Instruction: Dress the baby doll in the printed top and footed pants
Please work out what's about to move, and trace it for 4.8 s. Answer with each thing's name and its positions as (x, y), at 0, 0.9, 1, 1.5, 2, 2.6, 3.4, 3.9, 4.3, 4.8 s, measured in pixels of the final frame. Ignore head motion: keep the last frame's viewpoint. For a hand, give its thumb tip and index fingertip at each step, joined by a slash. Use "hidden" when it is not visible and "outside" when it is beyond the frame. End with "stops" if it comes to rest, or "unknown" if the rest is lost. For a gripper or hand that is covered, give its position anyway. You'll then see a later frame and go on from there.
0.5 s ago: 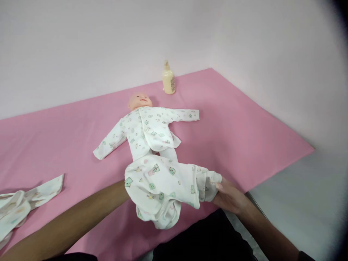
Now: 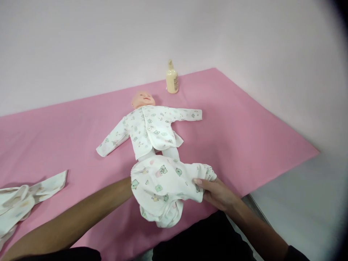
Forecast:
white printed baby pants: (166, 188) (175, 195) (177, 199) (173, 195) (168, 199) (173, 213) (172, 216) (176, 204) (179, 200) (177, 195)
right hand: (195, 181)/(185, 172) (192, 191)/(181, 175) (186, 198)/(176, 181) (186, 179)/(176, 169) (173, 188)/(171, 174) (188, 207)/(185, 211) (185, 214)/(178, 216) (209, 184)/(199, 175) (215, 194)/(206, 177) (199, 180)/(196, 164)

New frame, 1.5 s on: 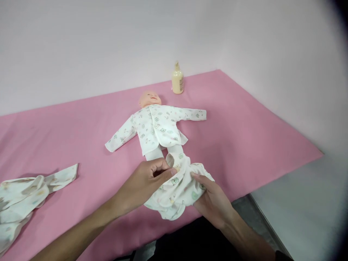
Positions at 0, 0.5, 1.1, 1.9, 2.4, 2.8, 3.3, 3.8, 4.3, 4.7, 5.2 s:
white printed baby pants: (178, 188) (174, 191) (179, 205) (177, 209) (180, 199) (183, 195) (181, 190) (184, 192) (178, 178) (180, 188) (178, 178)
left hand: (176, 170)/(162, 182) (168, 171)/(170, 176) (175, 170)/(188, 166) (175, 157)/(189, 157) (174, 162)/(187, 161) (177, 161)/(189, 157) (182, 157)/(196, 151) (194, 175)/(188, 171) (166, 141)/(169, 138) (191, 172)/(189, 160) (170, 147)/(174, 153)
right hand: (192, 173)/(181, 164) (179, 180)/(177, 168) (193, 199)/(190, 204) (190, 206)/(182, 208) (213, 180)/(202, 171) (218, 188)/(210, 173) (203, 175)/(200, 161) (201, 175)/(197, 162) (202, 179)/(199, 164) (198, 174)/(192, 167) (202, 176)/(197, 162)

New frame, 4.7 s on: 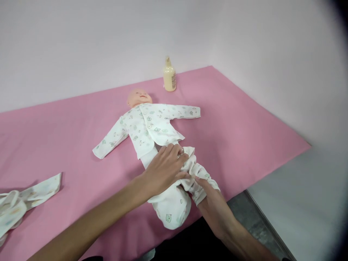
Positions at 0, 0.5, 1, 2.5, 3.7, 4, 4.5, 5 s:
white printed baby pants: (177, 190) (175, 181) (174, 174) (177, 179) stops
left hand: (188, 174)/(186, 161) (165, 150)/(170, 155) (156, 143)/(165, 141) (130, 155)/(132, 151) (121, 143)/(128, 139) (128, 149)/(133, 147) (123, 143)/(129, 140) (122, 144)/(127, 136)
right hand: (196, 176)/(189, 168) (200, 178)/(194, 163) (198, 199)/(192, 181) (174, 140)/(172, 136) (179, 122)/(170, 121) (175, 132)/(170, 126) (171, 125)/(172, 129) (173, 126)/(173, 125)

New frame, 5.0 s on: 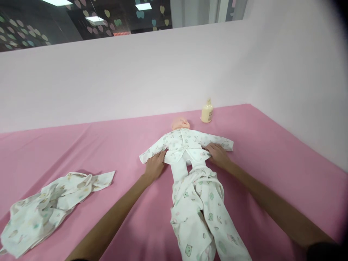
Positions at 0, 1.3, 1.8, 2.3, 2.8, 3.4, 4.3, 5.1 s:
white printed baby pants: (202, 210) (202, 216) (204, 219) (201, 199) (199, 199) (199, 196) (199, 199) (198, 187)
left hand: (162, 160)/(166, 154) (181, 157)/(181, 163) (183, 160)/(184, 161) (178, 160)/(181, 168) (174, 181)/(176, 180) (172, 163)/(170, 164) (179, 151)/(184, 147) (201, 143)/(199, 150)
right hand: (206, 154)/(206, 153) (186, 185)/(193, 182) (190, 198)/(196, 193) (184, 150)/(187, 154) (177, 139)/(176, 136) (183, 133)/(185, 132) (207, 167)/(206, 167) (208, 149)/(204, 147)

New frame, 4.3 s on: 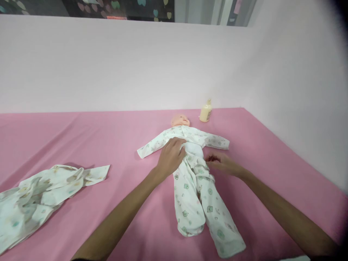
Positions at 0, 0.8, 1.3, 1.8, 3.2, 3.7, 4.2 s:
white printed baby pants: (197, 194) (198, 182) (198, 187) (196, 187) (193, 185) stops
left hand: (182, 147)/(186, 143) (202, 141)/(200, 147) (171, 134)/(174, 132) (173, 142)/(169, 150) (172, 130)/(173, 132) (171, 128)/(176, 131) (172, 125)/(177, 126)
right hand: (208, 164)/(206, 164) (209, 147)/(205, 145) (206, 150)/(204, 149) (204, 142)/(204, 145) (198, 143)/(199, 148) (194, 142)/(194, 138) (179, 139)/(181, 142)

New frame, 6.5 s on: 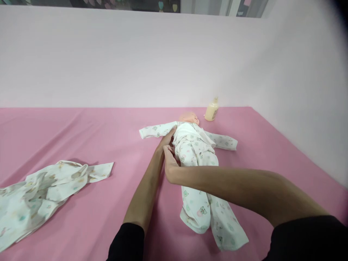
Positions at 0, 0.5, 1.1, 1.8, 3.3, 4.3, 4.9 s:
white printed baby pants: hidden (203, 185) (202, 184) (200, 181) (198, 178) (195, 178) (193, 179)

